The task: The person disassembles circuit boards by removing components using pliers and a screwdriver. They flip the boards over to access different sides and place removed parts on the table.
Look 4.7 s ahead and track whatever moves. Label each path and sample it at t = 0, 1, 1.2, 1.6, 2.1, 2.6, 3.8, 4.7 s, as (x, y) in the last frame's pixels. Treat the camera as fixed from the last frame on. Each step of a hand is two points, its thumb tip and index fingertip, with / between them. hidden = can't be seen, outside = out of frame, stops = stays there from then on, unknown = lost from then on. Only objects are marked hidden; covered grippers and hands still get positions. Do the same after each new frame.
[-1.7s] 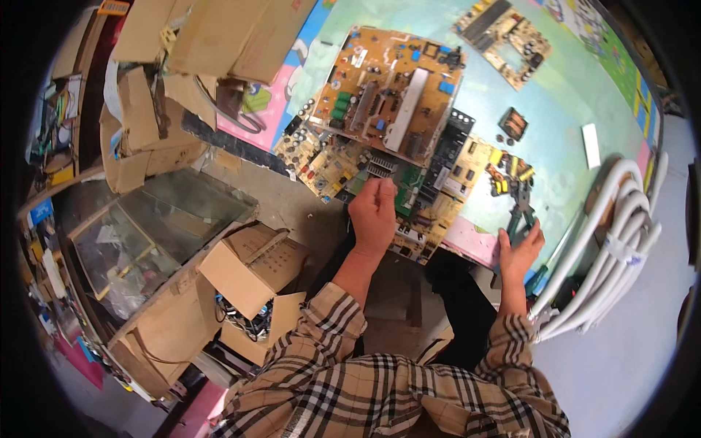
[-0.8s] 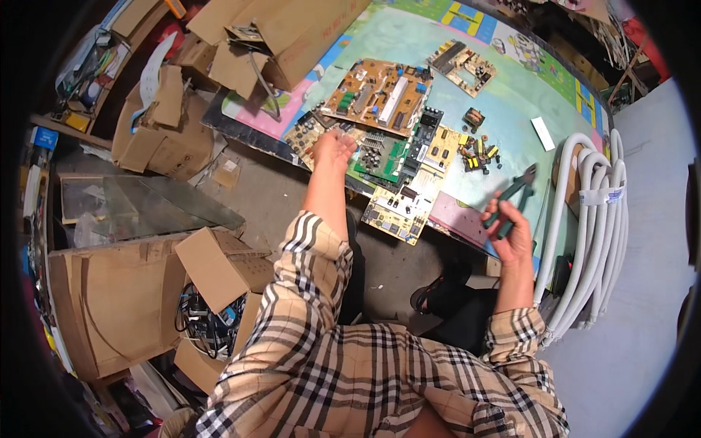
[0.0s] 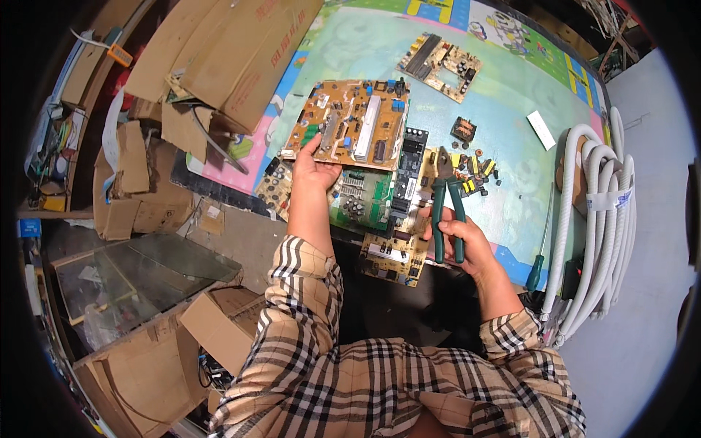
green-handled pliers: (447, 197) (435, 194) (443, 191) (453, 188) (446, 198) (485, 178) (477, 189) (476, 194)
large orange circuit board: (348, 124) (365, 85) (373, 91) (393, 101) (389, 123) (358, 90) (353, 44) (353, 44)
small beige circuit board with square cutout: (439, 68) (439, 68) (439, 68) (439, 68) (439, 68) (439, 68) (439, 68) (447, 51)
left hand: (318, 133)/(326, 135) (332, 131)/(326, 108) (338, 136)/(339, 117) (351, 144)/(355, 124) (361, 149)/(365, 135) (325, 98)/(332, 95) (392, 53)/(393, 65) (433, 60)/(434, 61)
right hand: (445, 225)/(425, 214) (430, 239)/(413, 211) (437, 237)/(421, 206) (444, 234)/(431, 205) (442, 236)/(433, 224) (474, 216)/(466, 204) (471, 226)/(462, 211) (467, 222)/(457, 209)

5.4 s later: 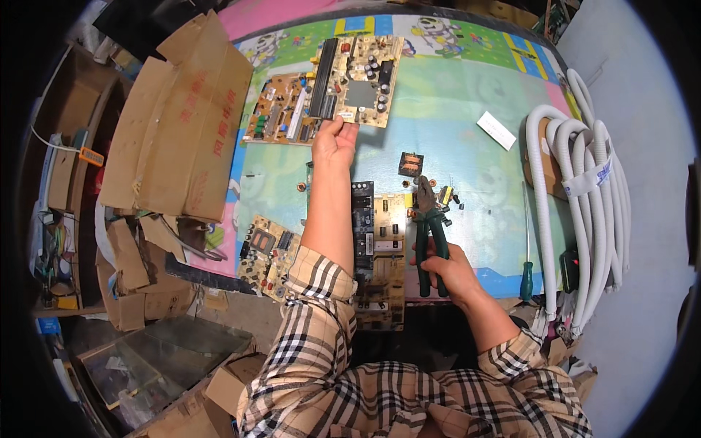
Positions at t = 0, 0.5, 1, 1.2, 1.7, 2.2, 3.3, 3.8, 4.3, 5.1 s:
green-handled pliers: (430, 228) (430, 235) (429, 235) (424, 244) (403, 260) (399, 263) (416, 253) (408, 266) (406, 265) (405, 259)
small beige circuit board with square cutout: (355, 80) (285, 101) (300, 128) stops
long green circuit board: (330, 224) (330, 224) (330, 224) (330, 224) (329, 227) (329, 225) (271, 149) stops
black circuit board: (363, 228) (363, 228) (363, 228) (363, 228) (363, 228) (363, 228) (363, 228) (348, 244) (347, 239) (278, 106)
left hand: (339, 117)/(336, 112) (269, 122)/(269, 120) (273, 158)/(272, 158) (298, 214)/(298, 219) (321, 216)/(306, 222) (320, 216)/(306, 217) (297, 214)/(297, 220) (313, 260)/(316, 264) (311, 265)/(317, 255) (239, 136)/(245, 130)
right hand: (425, 264)/(416, 250) (428, 269)/(418, 257) (429, 268)/(422, 259) (425, 276)/(417, 267) (410, 294)/(403, 285) (408, 297)/(403, 291) (420, 288)/(413, 279) (414, 293)/(408, 291) stops

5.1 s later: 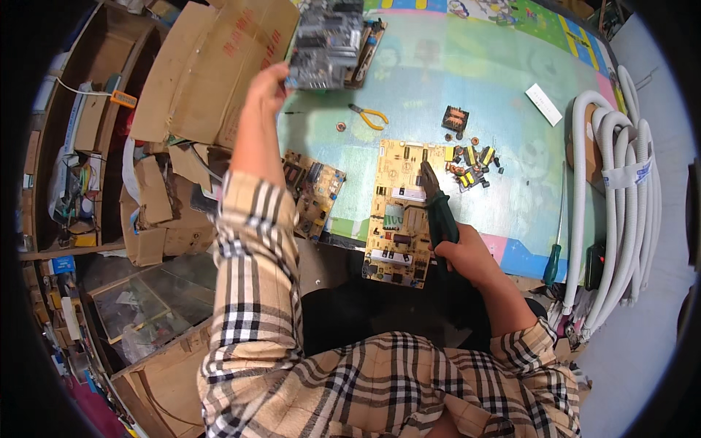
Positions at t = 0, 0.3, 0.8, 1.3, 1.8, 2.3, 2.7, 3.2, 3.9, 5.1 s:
green-handled pliers: (438, 210) (432, 214) (417, 242) (415, 243) (477, 229) (516, 222) (506, 222) (499, 226) stops
black circuit board: (326, 44) (297, 72) stops
long yellow circuit board: (403, 214) (403, 214) (403, 214) (403, 214) (403, 214) (403, 214) (403, 214) (403, 214) (400, 224) (397, 178)
beige circuit board with transformer and green underside: (313, 195) (313, 195) (302, 198) (293, 203) (333, 208) (349, 207) (322, 206) (283, 210) (295, 187) (287, 183)
left hand: (282, 71)/(289, 67) (251, 109)/(253, 111) (296, 218)/(300, 216) (293, 215)/(289, 202) (303, 207)/(303, 190) (306, 181)/(306, 172) (303, 178)/(302, 171) (288, 178)/(287, 172) (298, 177)/(297, 173) (302, 185)/(299, 178)
right hand: (437, 246)/(436, 244) (442, 247)/(440, 246) (441, 257)/(434, 252) (440, 258)/(434, 254) (473, 236)/(463, 234) (511, 227)/(515, 223) (505, 227)/(523, 216) (435, 281)/(443, 279) (429, 272)/(426, 267) (454, 250)/(445, 225)

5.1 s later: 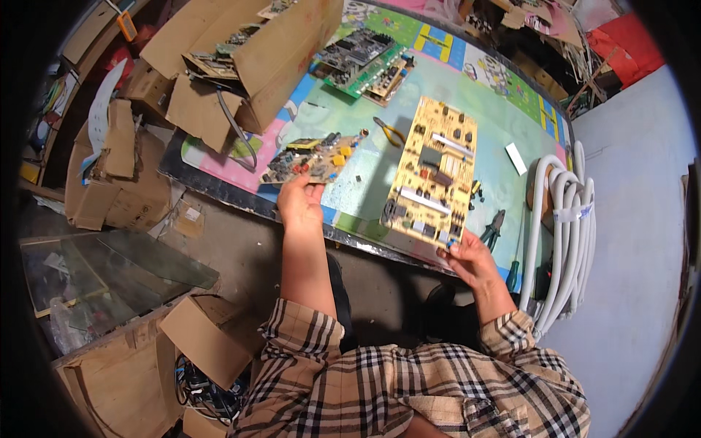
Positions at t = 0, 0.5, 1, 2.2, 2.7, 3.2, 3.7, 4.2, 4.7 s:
long yellow circuit board: (434, 171) (362, 41) (356, 63) stops
beige circuit board with transformer and green underside: (314, 158) (315, 166) (346, 164) (390, 211) (384, 212) stops
long green-handled screwdriver: (517, 256) hidden hidden (499, 235) (508, 236) (447, 236) (437, 236) (439, 231) (448, 224)
left hand: (305, 172)/(299, 166) (320, 179)/(309, 171) (345, 181)/(335, 167) (376, 202)/(371, 193) (365, 202)/(370, 180) (365, 205)/(370, 181) (363, 205)/(367, 181) (365, 212)/(366, 183) (366, 205)/(366, 183)
right hand: (451, 246)/(441, 227) (374, 66)/(372, 68) (446, 164)/(439, 165) (490, 253)/(502, 248) (502, 252)/(502, 250) (456, 265)/(451, 244) (447, 273)/(440, 252) (449, 267)/(442, 247) (453, 247)/(442, 230)

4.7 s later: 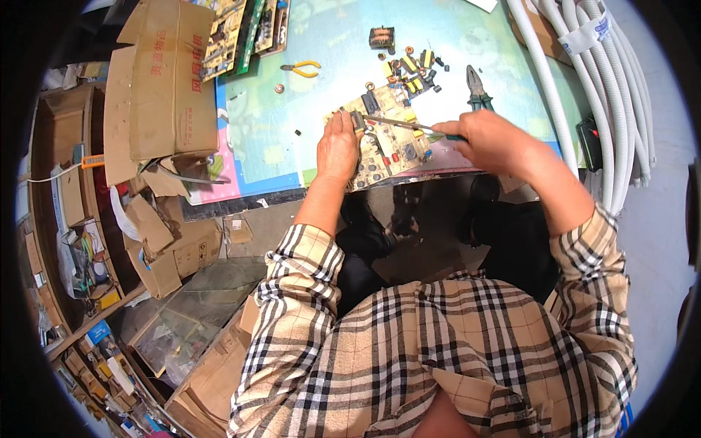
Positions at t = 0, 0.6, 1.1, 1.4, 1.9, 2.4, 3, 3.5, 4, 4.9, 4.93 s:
beige circuit board with transformer and green underside: (381, 138) (383, 137) (377, 136) (377, 135) (380, 138) (383, 137) (387, 141) (386, 138) (385, 143) (390, 177) (389, 177)
long green-handled screwdriver: (422, 128) (429, 127) (425, 128) (426, 132) (411, 119) (417, 119) (431, 145) (404, 125) (414, 133) (465, 142) (464, 145)
left hand: (359, 134)/(345, 114) (360, 137)/(346, 116) (351, 148)/(321, 146) (391, 143)/(333, 142) (390, 145)/(339, 143) (391, 145)/(341, 140) (389, 143)/(343, 128) (384, 143)/(341, 131) (383, 147)/(341, 132) (389, 163)/(369, 140) (389, 166)/(372, 140)
right hand: (462, 144)/(439, 129) (467, 138)/(467, 127) (462, 141)/(466, 131) (463, 148)/(472, 139) (447, 128)/(462, 120) (451, 128)/(470, 123) (461, 168)/(472, 158) (440, 136)/(451, 134) (453, 152)/(462, 150) (518, 183)/(523, 172) (517, 179)/(521, 167)

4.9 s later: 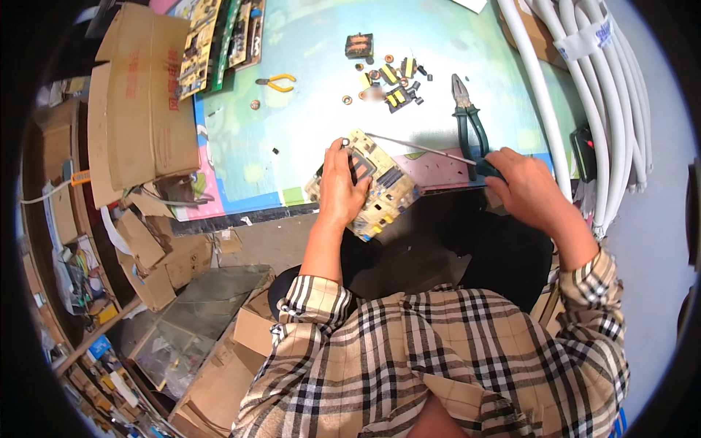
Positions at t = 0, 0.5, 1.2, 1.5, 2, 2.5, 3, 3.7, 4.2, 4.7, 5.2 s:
beige circuit board with transformer and green underside: (366, 186) (364, 186) (364, 181) (367, 179) (361, 180) (362, 173) (346, 184) (275, 216) (274, 218) (263, 199) (278, 213)
long green-handled screwdriver: (438, 152) (442, 161) (416, 152) (399, 155) (463, 128) (470, 161) (465, 147) (438, 162) (410, 181) (401, 193) (400, 190)
left hand: (365, 174)/(347, 150) (376, 192)/(325, 151) (385, 187)/(331, 151) (384, 185)/(330, 150) (367, 179)/(326, 146) (355, 171)/(336, 150) (339, 191)/(310, 166) (259, 182)/(304, 156) (250, 177)/(304, 152) (257, 174)/(298, 149) (262, 176)/(310, 156)
right hand: (494, 184)/(497, 172) (494, 176)/(493, 163) (458, 161)/(468, 150) (449, 177)/(452, 173) (510, 140)/(520, 131) (513, 192)/(518, 195) (510, 184)/(514, 188) (493, 196)/(493, 189) (473, 212)/(472, 195) (466, 220)/(466, 203) (461, 219)/(465, 200)

